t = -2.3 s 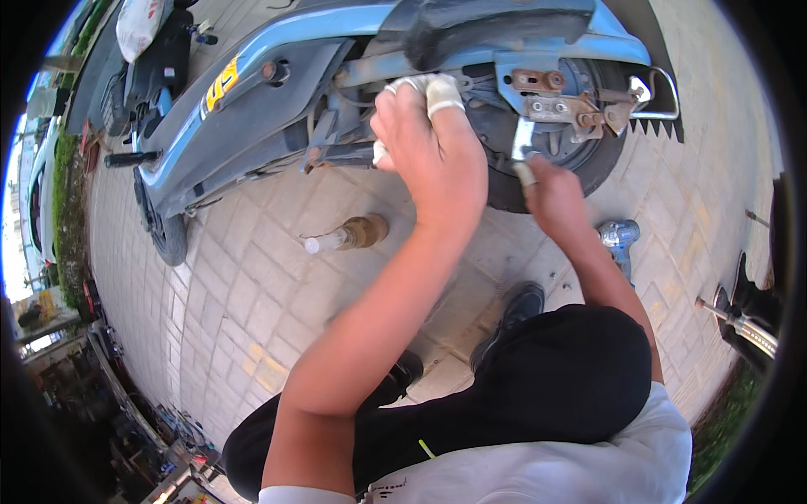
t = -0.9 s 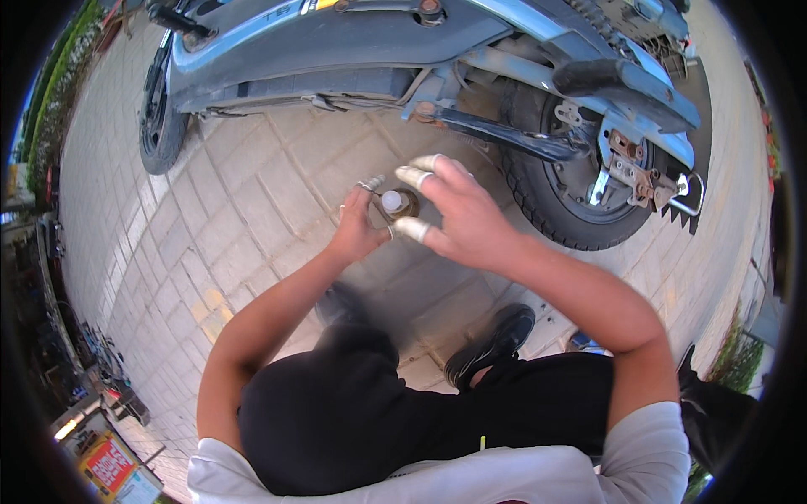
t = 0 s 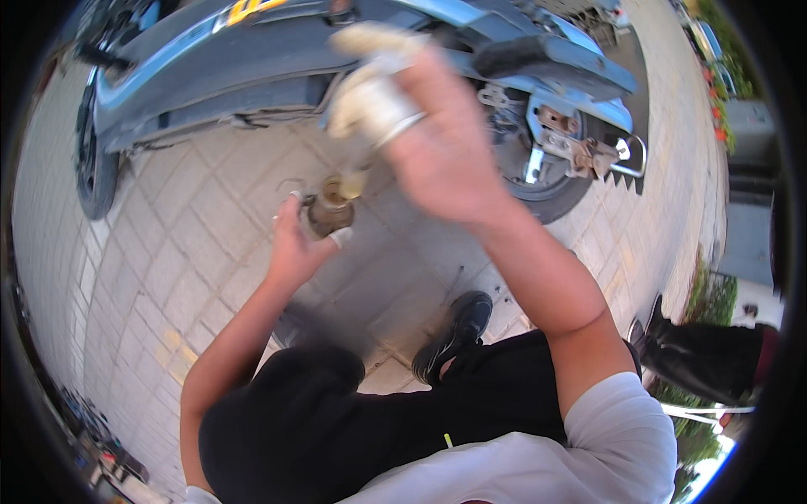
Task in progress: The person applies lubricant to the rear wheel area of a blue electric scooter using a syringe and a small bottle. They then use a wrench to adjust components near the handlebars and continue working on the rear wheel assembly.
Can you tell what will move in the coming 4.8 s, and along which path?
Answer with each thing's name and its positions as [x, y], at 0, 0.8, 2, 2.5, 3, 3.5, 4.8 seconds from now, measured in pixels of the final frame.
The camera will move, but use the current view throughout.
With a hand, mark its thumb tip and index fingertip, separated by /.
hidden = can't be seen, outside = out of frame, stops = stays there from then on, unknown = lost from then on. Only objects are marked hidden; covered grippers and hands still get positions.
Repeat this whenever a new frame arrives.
plastic syringe: [359, 157] [239, 204] [383, 91] [370, 92] [366, 95] [361, 97] [355, 94]
left hand: [341, 234]/[309, 197] [334, 258]/[309, 214] [340, 241]/[305, 211] stops
right hand: [359, 101]/[347, 48] [257, 267]/[237, 201] outside/[487, 43] outside/[455, 47] outside/[457, 52] outside/[448, 56] outside/[442, 49]

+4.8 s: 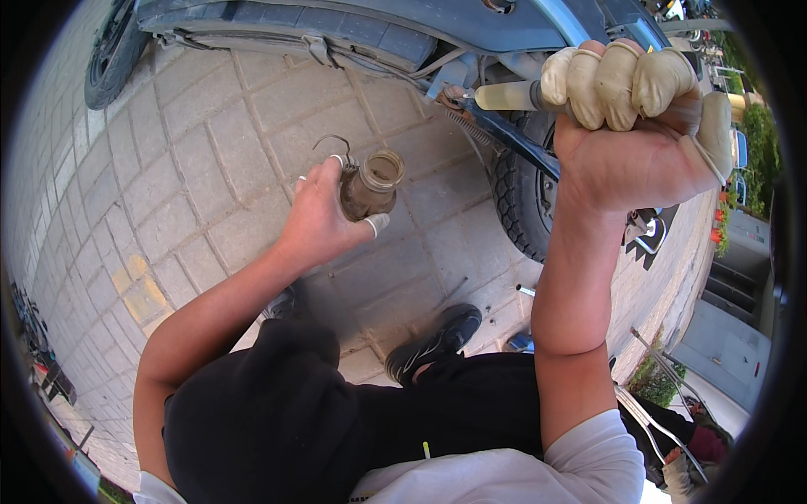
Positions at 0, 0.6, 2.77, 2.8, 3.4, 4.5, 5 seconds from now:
right hand: [732, 121]/[651, 121] [727, 120]/[643, 118] [719, 119]/[650, 132] [718, 118]/[649, 132] [720, 120]/[652, 138] [715, 117]/[648, 129] [715, 117]/[648, 129]

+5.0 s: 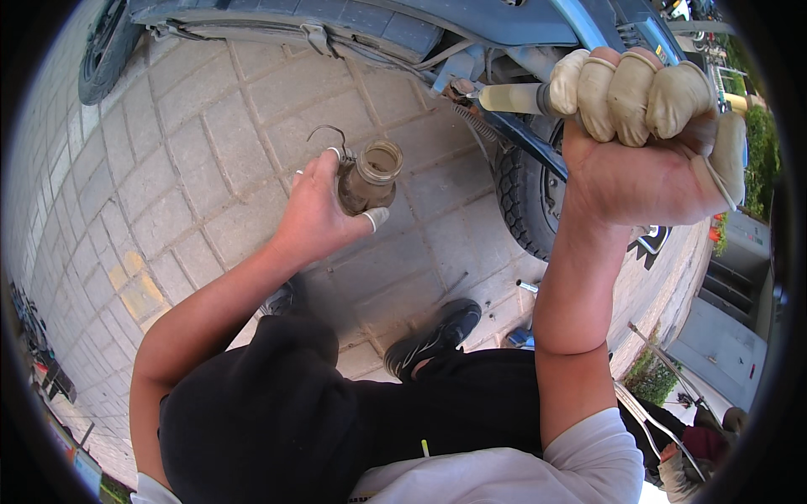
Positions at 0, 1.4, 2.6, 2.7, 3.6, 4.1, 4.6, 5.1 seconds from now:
small oil bottle with wire hook: [369, 180] [369, 180] [389, 173] [388, 174] [174, 169] [177, 174] stops
plastic syringe: [545, 100] [555, 105] [524, 156] [492, 168] [127, 164] [122, 186] stops
black side kickstand: [523, 139] [523, 139] [523, 139] [523, 139] [523, 139] [577, 146] [569, 154] [580, 182]
left hand: [377, 214]/[340, 169] [376, 213]/[341, 170] [375, 201]/[368, 147] [380, 204]/[374, 149] [178, 166]/[154, 159] [178, 174]/[156, 171] [177, 176]/[153, 173] [238, 231]/[227, 220]
right hand: [735, 134]/[668, 139] [741, 145]/[679, 145] [729, 154]/[662, 178] [692, 134]/[615, 169] [608, 168]/[591, 179] [599, 152]/[598, 177] [588, 166]/[589, 199] [583, 209]/[577, 253]

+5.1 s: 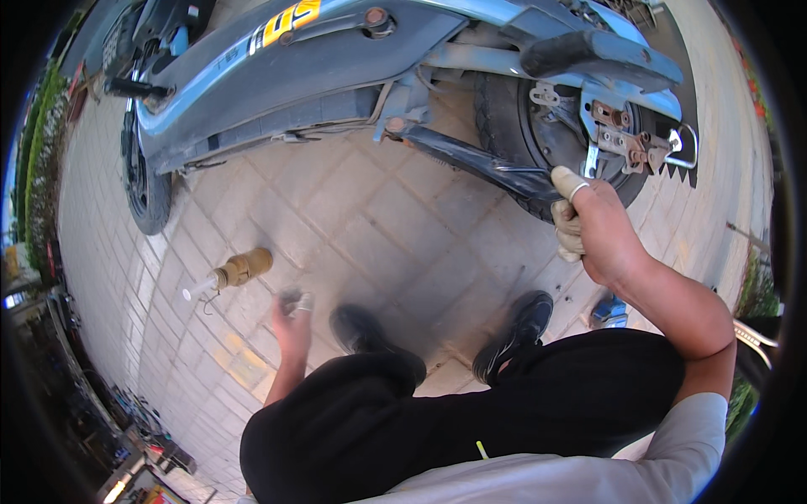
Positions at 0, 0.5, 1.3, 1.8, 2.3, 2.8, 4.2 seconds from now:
black side kickstand: [479, 161] [546, 130] [382, 207] [336, 212] [516, 137] [356, 206] [498, 132]
left hand: [307, 296]/[297, 290] [526, 143]/[533, 112] [354, 256]/[371, 236] [299, 267]/[318, 240] [502, 131]/[505, 124] [327, 255]/[355, 228] [487, 131]/[489, 127]
right hand: [557, 167]/[572, 212] [594, 164]/[596, 220] [608, 208]/[607, 240] [623, 216]/[618, 243] [602, 248]/[620, 246] [633, 436]/[640, 399] [559, 195]/[568, 202]

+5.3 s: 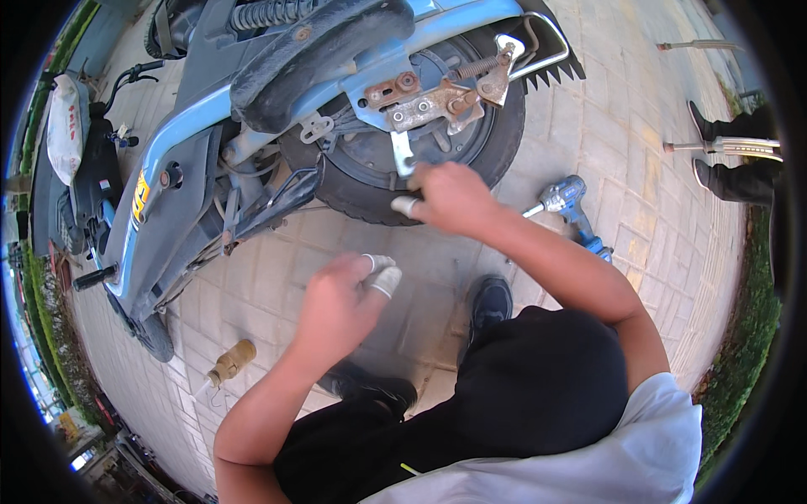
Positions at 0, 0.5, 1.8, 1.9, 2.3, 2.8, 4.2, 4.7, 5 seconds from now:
left hand: [387, 275]/[383, 266] [379, 237]/[382, 233] [412, 157]/[435, 159] [397, 158]/[419, 158] [408, 158]/[433, 170] [404, 168]/[408, 185] [392, 164]/[410, 180] [396, 158]/[421, 171] [430, 237]/[445, 264]
right hand: [401, 207]/[426, 190] [404, 205]/[428, 182] [502, 186]/[509, 194] [474, 188]/[470, 197] [467, 190]/[453, 193] [480, 184]/[474, 193] [484, 176]/[482, 190] [500, 158]/[485, 164] [500, 194]/[488, 192]

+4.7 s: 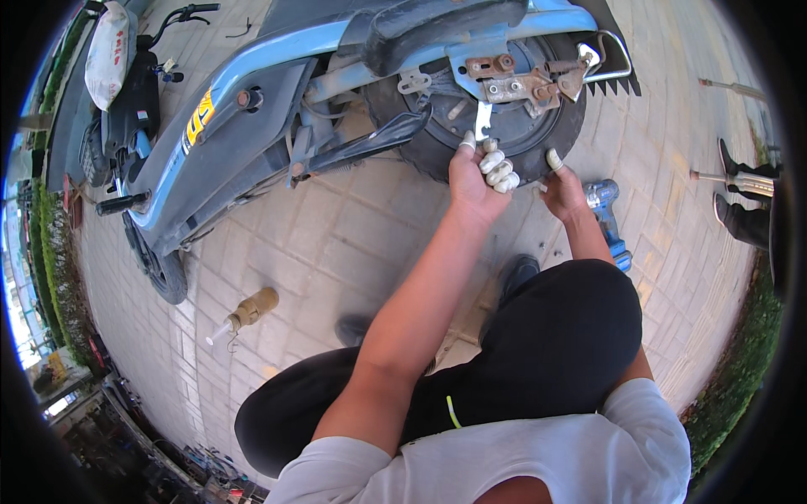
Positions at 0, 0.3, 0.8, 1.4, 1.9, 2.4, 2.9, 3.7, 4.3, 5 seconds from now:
thin brake cable: hidden hidden [399, 177] [434, 191] [484, 173] [488, 190] [442, 178] [439, 183] [440, 165] [432, 170]
left hand: [469, 131]/[495, 145] [492, 206]/[496, 235] [389, 176]/[392, 172] [388, 176]/[398, 170] [441, 164]/[444, 147] [451, 162]/[475, 162] [452, 166]/[478, 191] [451, 186]/[473, 192] [488, 183]/[508, 187] [476, 186]/[502, 188]
right hand: [554, 152]/[536, 155] [548, 183]/[533, 181] [496, 234]/[504, 210] [506, 223]/[507, 220] [531, 191]/[528, 187] [524, 217]/[527, 211] [501, 220]/[511, 224] [504, 235]/[506, 223] [537, 232]/[536, 230] [516, 213]/[516, 216]

